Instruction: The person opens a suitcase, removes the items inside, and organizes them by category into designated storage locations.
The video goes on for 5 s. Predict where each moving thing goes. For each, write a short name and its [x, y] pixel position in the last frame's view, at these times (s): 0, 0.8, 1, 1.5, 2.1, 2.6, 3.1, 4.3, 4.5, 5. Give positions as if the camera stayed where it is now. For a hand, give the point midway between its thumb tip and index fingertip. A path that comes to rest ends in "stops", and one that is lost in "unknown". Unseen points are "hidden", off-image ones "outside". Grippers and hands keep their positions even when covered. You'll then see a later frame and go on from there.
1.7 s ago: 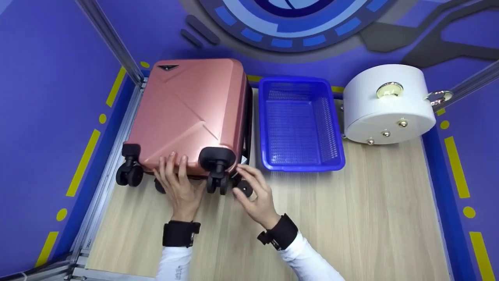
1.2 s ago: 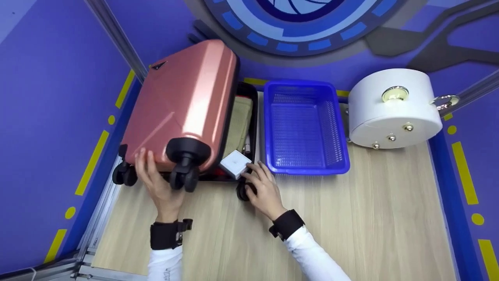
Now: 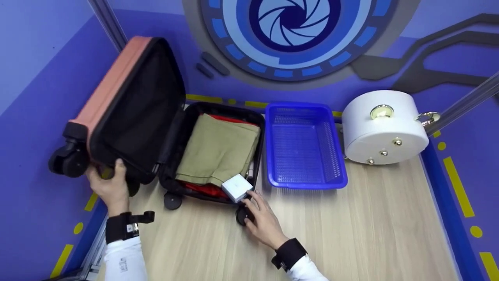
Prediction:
blue plastic basket: [305, 146] [305, 146] [305, 146] [305, 146] [304, 156] [301, 168] stops

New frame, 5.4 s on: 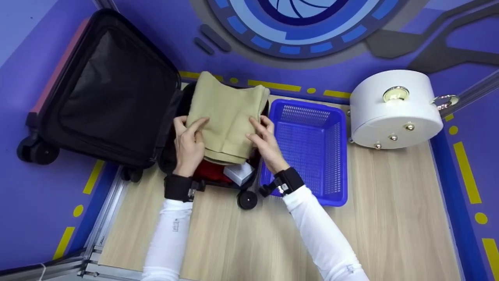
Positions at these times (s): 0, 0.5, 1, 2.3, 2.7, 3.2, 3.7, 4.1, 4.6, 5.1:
folded khaki garment: [227, 121] [275, 125] [306, 145] [304, 153] stops
folded red garment: [212, 169] [212, 169] [212, 169] [212, 169] [212, 169] [212, 169] [212, 169] [229, 135] stops
left hand: [207, 127] [257, 136] [288, 157] [289, 183] [290, 187] [267, 155] [206, 145] [201, 151] [205, 149] [205, 150]
right hand: [253, 129] [302, 138] [325, 152] [311, 173] [310, 172] [298, 158] [250, 150] [242, 149] stops

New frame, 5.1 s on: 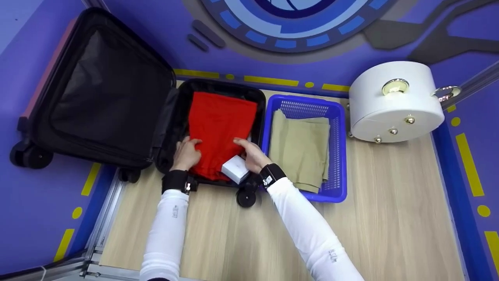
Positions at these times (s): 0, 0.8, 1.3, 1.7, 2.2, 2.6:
folded red garment: [221, 133] [212, 129] [219, 131] [230, 133] [233, 135] [251, 133]
left hand: [203, 149] [191, 135] [201, 144] [213, 154] [220, 159] [228, 140]
right hand: [237, 145] [233, 134] [233, 127] [247, 135] [252, 134] [278, 125]

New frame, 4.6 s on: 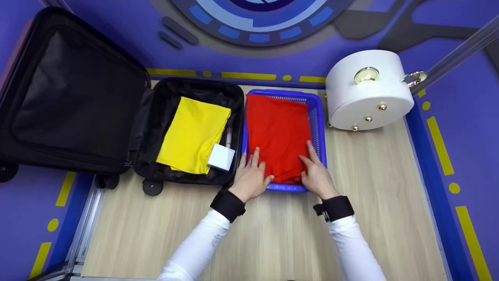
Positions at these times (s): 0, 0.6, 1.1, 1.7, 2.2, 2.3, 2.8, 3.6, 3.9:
folded yellow garment: [193, 135] [193, 135] [193, 135] [193, 135] [193, 135] [196, 134] [197, 134] [191, 126] [186, 114]
left hand: [272, 173] [273, 171] [272, 171] [227, 142] [188, 132] [185, 135] [183, 140] [183, 133] [180, 124]
right hand: [306, 167] [308, 176] [294, 175] [269, 150] [225, 137] [220, 138] [212, 141] [210, 138] [212, 128]

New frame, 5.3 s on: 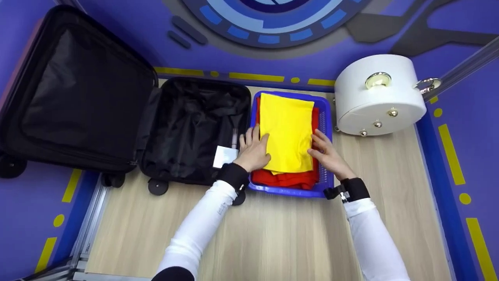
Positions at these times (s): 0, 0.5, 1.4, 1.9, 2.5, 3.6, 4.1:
blue plastic basket: [291, 144] [291, 144] [291, 144] [291, 144] [290, 142] [290, 117] [290, 117]
left hand: [272, 146] [271, 140] [267, 161] [244, 178] stops
right hand: [312, 145] [306, 161] [300, 179] [284, 199] [280, 190] [280, 161] [306, 148]

